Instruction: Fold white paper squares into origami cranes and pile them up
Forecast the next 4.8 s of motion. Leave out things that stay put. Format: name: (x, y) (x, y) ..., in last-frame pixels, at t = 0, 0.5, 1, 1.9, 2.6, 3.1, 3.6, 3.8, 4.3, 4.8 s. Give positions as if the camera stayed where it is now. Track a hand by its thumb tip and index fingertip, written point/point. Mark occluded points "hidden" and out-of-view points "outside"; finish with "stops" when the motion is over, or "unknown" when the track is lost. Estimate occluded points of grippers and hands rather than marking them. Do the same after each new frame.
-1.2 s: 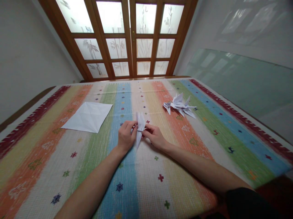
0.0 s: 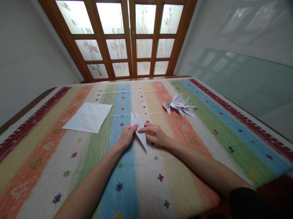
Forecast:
white origami paper crane: (139, 128) (141, 120) (142, 122) (145, 123) (146, 126) (149, 127) (146, 127) (141, 126) (141, 127) (142, 128)
left hand: (138, 125)/(138, 132) (141, 129)/(141, 130) (141, 126)/(135, 124) (142, 128)/(141, 121) (142, 129)/(139, 128) (147, 133)/(142, 125) (145, 132)/(142, 128) (141, 130)/(141, 128) (143, 130)/(144, 131) (145, 130)/(146, 131)
right hand: (144, 133)/(138, 132) (143, 128)/(144, 130) (144, 128)/(144, 121) (145, 128)/(147, 131) (147, 128)/(150, 127) (147, 130)/(152, 123) (146, 131)/(147, 127) (146, 131)/(142, 127) (146, 130)/(142, 131) (147, 132)/(143, 131)

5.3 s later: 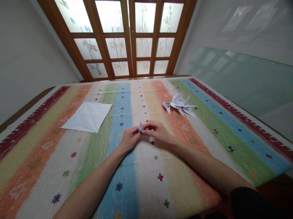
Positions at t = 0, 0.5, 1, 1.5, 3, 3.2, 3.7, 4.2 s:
left hand: (145, 132)/(146, 134) (144, 132)/(143, 136) (144, 133)/(140, 138) (141, 126)/(139, 126) (143, 127)/(139, 133) (140, 126)/(139, 133) (141, 130)/(139, 133) (133, 125)/(129, 125)
right hand: (142, 132)/(142, 131) (144, 129)/(144, 130) (143, 128)/(146, 128) (142, 129)/(144, 129) (140, 135)/(143, 130) (144, 129)/(146, 124) (143, 130)/(145, 127) (148, 122)/(150, 118)

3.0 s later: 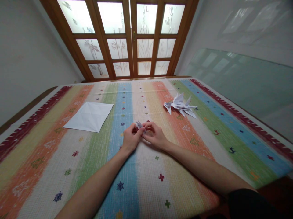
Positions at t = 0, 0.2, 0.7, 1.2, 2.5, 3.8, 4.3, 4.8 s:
white origami paper crane: (140, 127) (142, 127) (143, 129) (143, 128) (141, 120) (140, 131) stops
left hand: (144, 128)/(140, 133) (141, 127)/(140, 133) (142, 130)/(140, 133) (134, 125)/(130, 125) (127, 119)/(125, 117) (142, 127)/(143, 126) stops
right hand: (141, 135)/(144, 130) (145, 129)/(147, 125) (144, 130)/(146, 128) (149, 123)/(151, 118) (154, 118)/(156, 115) (147, 127)/(142, 125) (146, 128)/(144, 131) (146, 128)/(143, 131)

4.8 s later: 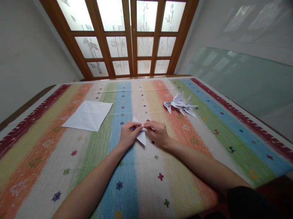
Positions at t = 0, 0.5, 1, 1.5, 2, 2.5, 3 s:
white origami paper crane: (141, 131) (141, 132) (141, 130) (143, 127) (174, 105) (175, 106) (176, 110)
left hand: (142, 127)/(143, 126) (141, 126)/(142, 128) (139, 124)/(141, 125) (132, 121)/(134, 122) (133, 122)/(135, 125) (122, 115)/(122, 116) (99, 125)/(99, 126)
right hand: (145, 127)/(143, 131) (146, 126)/(144, 128) (145, 125)/(144, 127) (147, 122)/(147, 124) (178, 104)/(178, 105) (180, 106)/(180, 107) (191, 103)/(189, 103)

